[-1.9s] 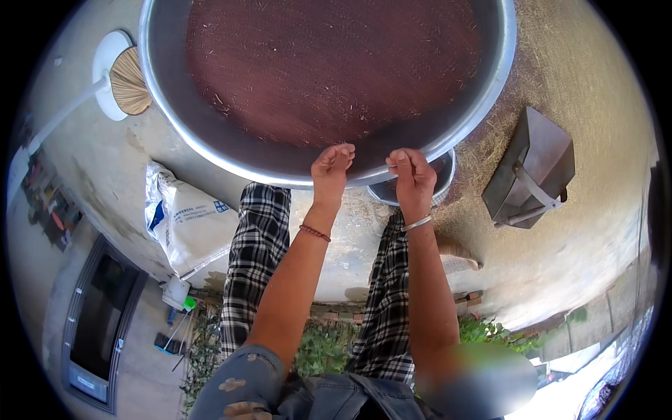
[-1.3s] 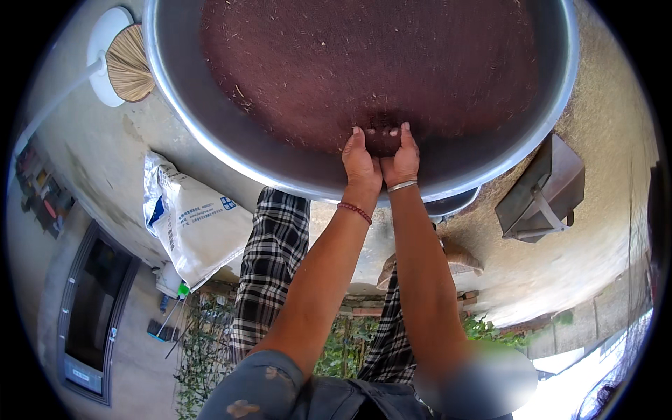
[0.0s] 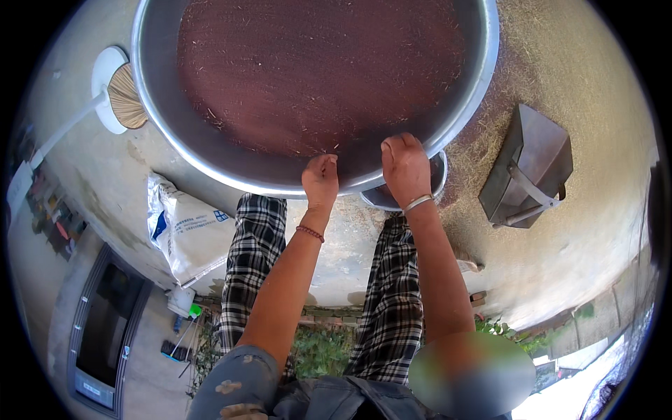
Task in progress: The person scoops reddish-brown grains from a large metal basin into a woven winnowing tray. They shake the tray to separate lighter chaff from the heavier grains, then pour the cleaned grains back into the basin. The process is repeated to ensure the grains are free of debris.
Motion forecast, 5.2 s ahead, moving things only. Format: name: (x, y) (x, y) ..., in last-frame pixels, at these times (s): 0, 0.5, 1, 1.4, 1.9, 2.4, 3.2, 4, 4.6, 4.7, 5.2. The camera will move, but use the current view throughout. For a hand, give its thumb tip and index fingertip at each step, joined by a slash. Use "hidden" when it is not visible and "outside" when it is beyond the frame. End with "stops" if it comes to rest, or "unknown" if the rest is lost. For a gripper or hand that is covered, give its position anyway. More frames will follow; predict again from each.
left hand: (332, 160)/(332, 157) (338, 136)/(344, 133) (244, 165)/(246, 156) (274, 191)/(272, 191) (307, 194)/(299, 191) (306, 188)/(299, 184) (307, 177)/(305, 174) (304, 172)/(304, 171) (315, 176)/(316, 176) (316, 176)/(317, 175) (324, 182)/(325, 183)
right hand: (385, 147)/(388, 147) (343, 128)/(344, 133) (232, 110)/(235, 117) (221, 123)/(222, 123) (298, 142)/(300, 137) (291, 151)/(288, 149) (429, 48)/(455, 49) (421, 59)/(434, 50) (392, 142)/(389, 160) (390, 173)/(387, 187) (414, 181)/(417, 173)

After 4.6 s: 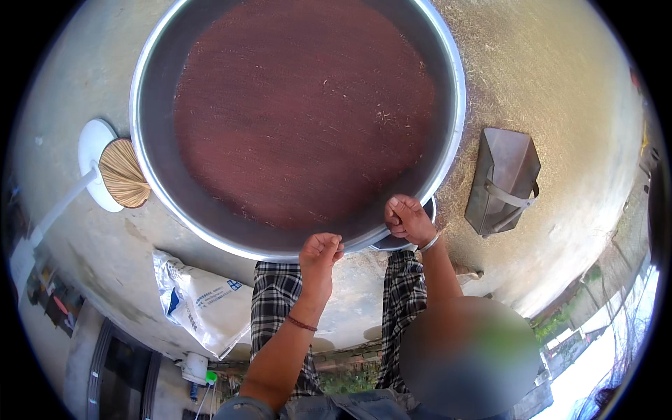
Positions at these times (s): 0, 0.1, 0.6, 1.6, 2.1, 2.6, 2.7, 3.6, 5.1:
right hand: (391, 197)/(392, 213) (392, 221)/(391, 233) (413, 223)/(414, 216) (388, 213)/(391, 229) (415, 233)/(420, 215) (372, 106)/(386, 100) (358, 113)/(370, 117) (346, 142)/(349, 139) (352, 72)/(351, 67)

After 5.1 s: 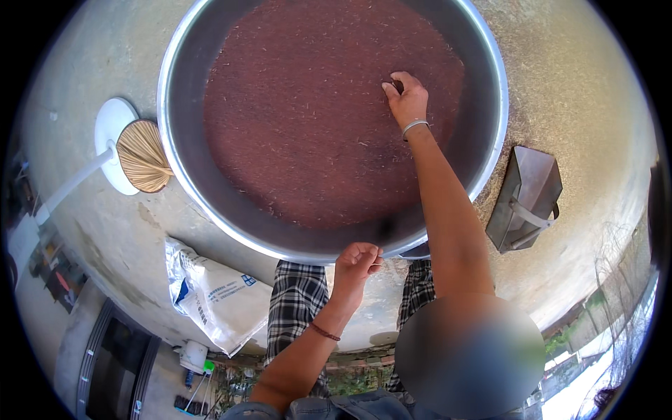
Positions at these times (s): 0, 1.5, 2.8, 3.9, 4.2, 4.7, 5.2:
woven winnowing tray: (488, 291) (488, 291) (463, 301) (506, 316) (534, 339) (553, 234) (474, 202)
left hand: (374, 249)/(376, 250) (382, 263)/(381, 260) (406, 271)/(403, 260) (476, 334)/(481, 318) (489, 352)/(511, 331) (387, 343)/(373, 292) (308, 284)/(294, 247)
right hand: (396, 78)/(396, 73) (420, 253)/(424, 238) (468, 272)/(462, 276) (455, 341)/(461, 333) (438, 351)/(457, 341) (367, 346)/(377, 334) (389, 314)/(396, 306)

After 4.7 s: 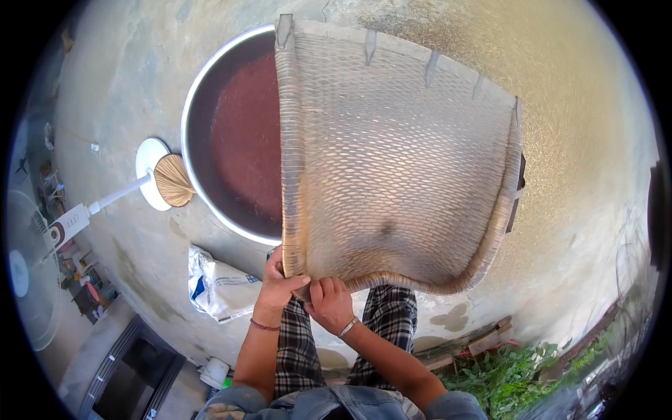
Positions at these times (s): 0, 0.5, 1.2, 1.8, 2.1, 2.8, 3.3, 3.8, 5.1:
woven winnowing tray: (394, 163) (353, 166) (308, 164) (311, 170) (316, 167) (314, 160) (338, 164) (319, 161) (303, 153)
small metal bowl: hidden hidden (395, 224) (474, 266) (444, 243) (373, 213) (410, 238) (443, 300) (320, 301)
gray metal dustpan with handle: (500, 188) (500, 188) (500, 188) (500, 188) (500, 188) (500, 188) (500, 188) (500, 188) (465, 261)
left hand: (312, 280)/(302, 241) (272, 247)/(266, 224) (208, 237)/(200, 215) (221, 238)/(213, 220) (235, 232)/(227, 214) (248, 222)/(242, 202) (240, 222)/(235, 204) (219, 220)/(212, 199) (211, 222)/(204, 200)
right hand: (314, 298)/(318, 284) (353, 291)/(359, 284) (402, 236)/(405, 233) (482, 300)/(483, 290) (466, 296)/(496, 266) (395, 257)/(419, 241) (435, 280)/(465, 267) (442, 323)/(443, 321) (471, 286)/(474, 288)

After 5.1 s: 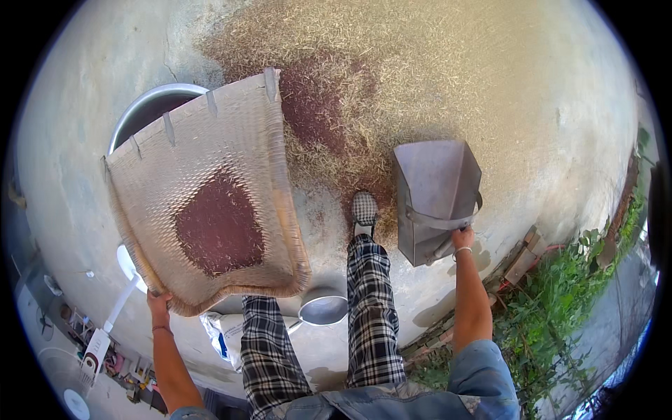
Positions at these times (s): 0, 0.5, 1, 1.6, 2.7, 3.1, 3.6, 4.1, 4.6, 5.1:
woven winnowing tray: (208, 197) (217, 198) (151, 236) hidden outside (121, 411) (142, 390) (74, 335) (79, 324) (94, 408)
gray metal dustpan with handle: (437, 202) (413, 293) stops
left hand: (171, 293)/(161, 278) (171, 280)/(163, 272) (160, 302)/(155, 292) (66, 365)/(54, 347) (83, 345)/(72, 315) (88, 325)/(80, 296) (102, 349)/(93, 327) (80, 338)/(75, 319) (91, 336)/(87, 317) (99, 361)/(92, 340)
right hand: (456, 226)/(462, 227) (389, 244)/(387, 242) (256, 394)/(273, 377) unknown

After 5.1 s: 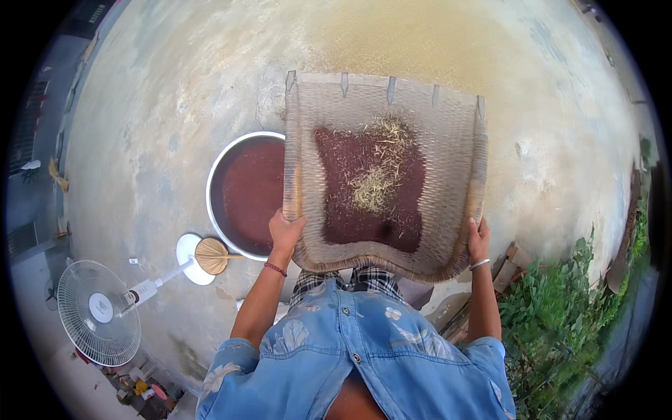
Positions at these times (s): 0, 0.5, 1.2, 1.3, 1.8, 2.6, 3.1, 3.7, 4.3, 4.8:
woven winnowing tray: (384, 176) (371, 191) (365, 166) (389, 178) (391, 191) (383, 202) stops
clump of straw chaff: (373, 189) (395, 199) (372, 201) (389, 195) (396, 201) (395, 213) (389, 206) (406, 211) (419, 218) (410, 218)
left hand: (296, 221)/(290, 212) (279, 232)/(275, 224) (280, 214)/(274, 206) (292, 220)/(287, 210) (300, 229)/(295, 219) (286, 223)/(281, 204) (281, 220)/(277, 200) (284, 222)/(280, 201) stops
right hand: (464, 220)/(461, 217) (455, 246)/(454, 240) (454, 206)/(451, 205) (470, 235)/(467, 230) (474, 249)/(473, 245) (413, 228)/(429, 223) (378, 204)/(394, 197) (413, 199)/(412, 207) (439, 212)/(423, 203) (415, 206)/(410, 221)

